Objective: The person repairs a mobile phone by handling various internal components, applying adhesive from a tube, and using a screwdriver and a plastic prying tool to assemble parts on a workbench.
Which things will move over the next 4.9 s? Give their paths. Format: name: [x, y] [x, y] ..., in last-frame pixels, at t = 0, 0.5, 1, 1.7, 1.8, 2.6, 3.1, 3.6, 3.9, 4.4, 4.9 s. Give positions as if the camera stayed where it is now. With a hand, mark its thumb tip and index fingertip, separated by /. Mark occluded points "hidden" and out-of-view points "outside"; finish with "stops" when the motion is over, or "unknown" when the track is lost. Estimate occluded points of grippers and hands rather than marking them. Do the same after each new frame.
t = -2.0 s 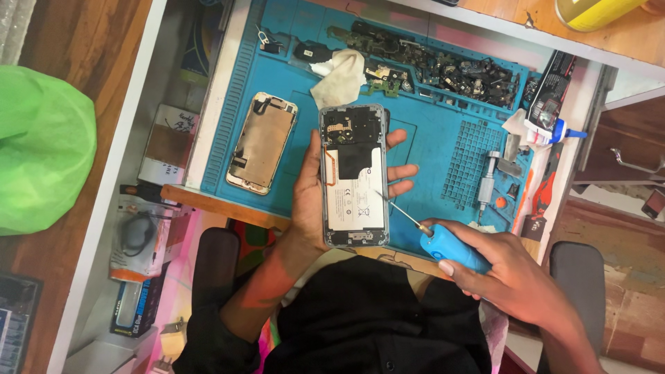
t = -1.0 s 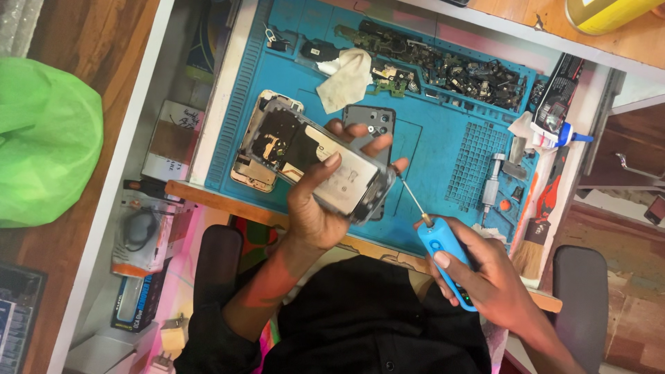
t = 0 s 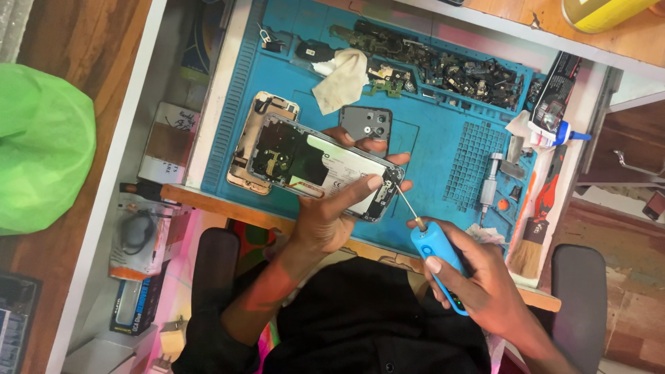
left hand: [377, 184]/[355, 141] [369, 181]/[346, 145] [369, 179]/[342, 138] [384, 193]/[344, 129] [385, 194]/[349, 132] [390, 203]/[365, 141] [393, 210]/[371, 146] [396, 211]/[374, 148] [398, 210]/[376, 149] [398, 212]/[378, 151] [400, 212]/[380, 154]
right hand: [428, 257]/[413, 229] [430, 254]/[415, 226] [433, 252]/[419, 222] [425, 265]/[410, 236] [426, 262]/[412, 234] [429, 258]/[417, 229] [432, 251]/[421, 220] [435, 247]/[425, 217] stops

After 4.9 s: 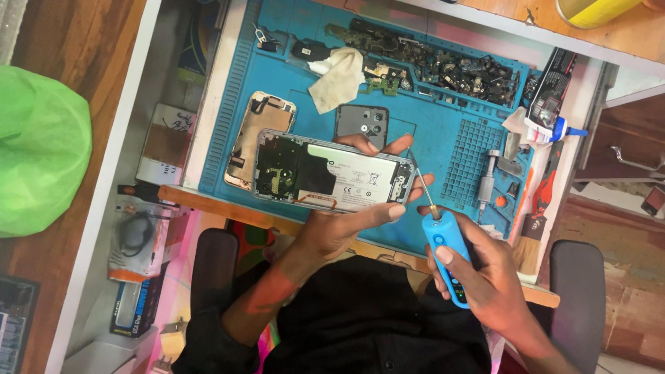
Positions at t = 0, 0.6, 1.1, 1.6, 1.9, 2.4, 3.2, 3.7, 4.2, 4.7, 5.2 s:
opened phone with exposed white battery: [334, 173] [313, 183] [315, 193] [309, 183] [308, 185] [308, 189] [310, 184] [313, 187] [339, 188] [380, 212] [385, 225]
blue electric rotary tool: [449, 256] [434, 272] [422, 273] [429, 268] [434, 268] [425, 273] [425, 272] [428, 269] [463, 258] [443, 266] [451, 261]
left hand: [399, 211]/[378, 154] [372, 199]/[341, 133] [372, 212]/[340, 158] [332, 198]/[333, 149] [365, 189]/[332, 150] [392, 204]/[367, 129] [390, 199]/[350, 141] [390, 209]/[349, 145] [366, 209]/[388, 147] [346, 154]/[418, 157] [357, 167]/[436, 192]
right hand: [439, 248]/[427, 216] [427, 270]/[410, 230] [408, 272]/[396, 241] [416, 263]/[403, 235] [421, 263]/[406, 233] [413, 271]/[400, 237] [415, 266]/[400, 238] [417, 264]/[401, 236] [460, 256]/[440, 218] [430, 282]/[425, 245] [440, 267]/[435, 239]

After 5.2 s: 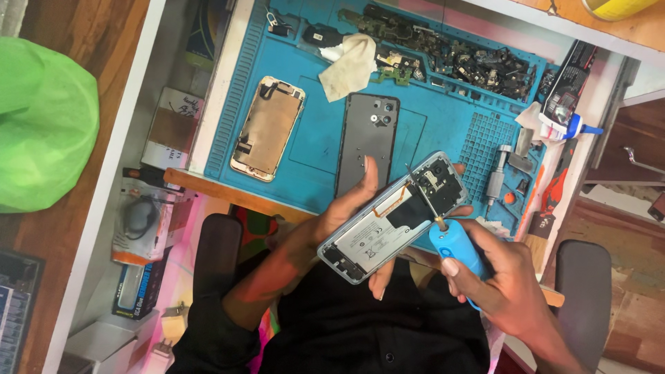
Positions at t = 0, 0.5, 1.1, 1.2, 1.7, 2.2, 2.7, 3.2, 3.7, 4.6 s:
opened phone with exposed white battery: [393, 217] [393, 217] [398, 222] [401, 223] [401, 223] [402, 226] [404, 231] [407, 233] [410, 230] [403, 232]
blue electric rotary tool: [458, 256] [446, 262] [460, 258] [462, 259] [462, 259] [460, 252] [474, 249] [473, 254] [492, 256] [497, 235]
left hand: [366, 156]/[446, 185] [370, 156]/[449, 177] [402, 213]/[440, 176] [397, 219]/[441, 175] [406, 202]/[434, 192] [406, 200]/[434, 199] [408, 206]/[434, 207] [410, 207]/[434, 201] [408, 209]/[436, 203] [409, 204]/[443, 186]
right hand: [447, 261]/[442, 233] [435, 271]/[426, 240] [451, 263]/[443, 235] [454, 262]/[444, 233] [452, 263]/[444, 236] [448, 265]/[445, 234] [460, 265]/[461, 229] [461, 272]/[461, 234] [483, 263]/[472, 229] [484, 249]/[491, 209]

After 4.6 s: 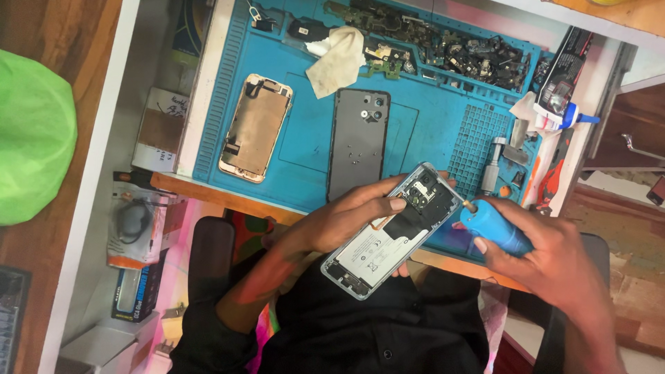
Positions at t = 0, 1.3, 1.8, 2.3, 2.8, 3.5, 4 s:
opened phone with exposed white battery: [392, 231] [436, 162] stops
blue electric rotary tool: [494, 229] [552, 207] [513, 243] [485, 253] [509, 264] [528, 246] [572, 284]
left hand: [401, 200]/[436, 180] [449, 141]/[426, 89] [470, 159]/[470, 141] [491, 174]/[501, 198] [493, 166]/[522, 171] [513, 135]/[536, 155] [438, 32]/[484, 42]
right hand: [480, 243]/[487, 202] [541, 184]/[522, 147] [509, 208]/[470, 194] [486, 241]/[465, 208] [526, 241]/[457, 235] [510, 233]/[482, 198] [585, 247]/[504, 260]

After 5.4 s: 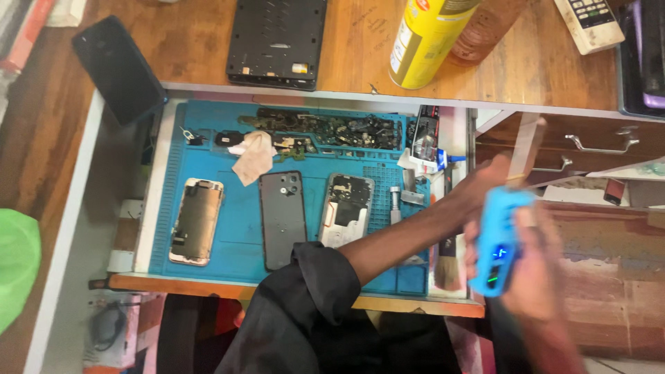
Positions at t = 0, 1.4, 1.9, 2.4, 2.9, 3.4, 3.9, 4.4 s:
blue electric rotary tool: [498, 239] [512, 59] stops
gray precision screwdriver: [395, 208] [395, 208] [384, 156] [378, 159] [372, 162] [363, 173] [386, 161] [358, 159]
left hand: [528, 174]/[521, 178] [350, 232]/[337, 174] [352, 238]/[331, 179] [352, 238]/[331, 178] [353, 237]/[331, 179] [352, 238]/[331, 179] [352, 239]/[331, 182] [319, 206]/[315, 200]
right hand: [525, 213]/[500, 194] [396, 198]/[416, 187] [388, 166]/[410, 123] [380, 168]/[390, 127] [374, 169]/[380, 132] [385, 173]/[365, 149] [387, 168]/[409, 126] [361, 170]/[383, 117]

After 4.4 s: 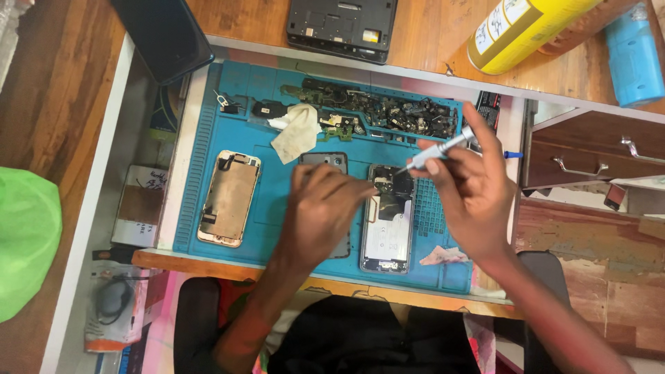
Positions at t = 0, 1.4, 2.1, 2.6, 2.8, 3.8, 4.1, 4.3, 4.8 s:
gray precision screwdriver: [439, 151] [408, 159] [415, 149] [414, 147] [413, 148] [410, 161] [416, 152] [424, 149] [423, 145]
left hand: [371, 195]/[366, 188] [330, 212]/[319, 207] [347, 211]/[341, 201] [344, 210]/[338, 202] [344, 210]/[339, 202] [392, 196]/[383, 166] [391, 197]/[382, 167] [390, 196]/[385, 164] [389, 188]/[386, 163]
right hand: [435, 163]/[471, 106] [437, 157]/[413, 128] [408, 160]/[430, 113] [408, 161]/[428, 114] [408, 160]/[427, 115] [439, 164]/[413, 134] [412, 161]/[430, 117] [420, 158]/[446, 112] [415, 157]/[444, 109]

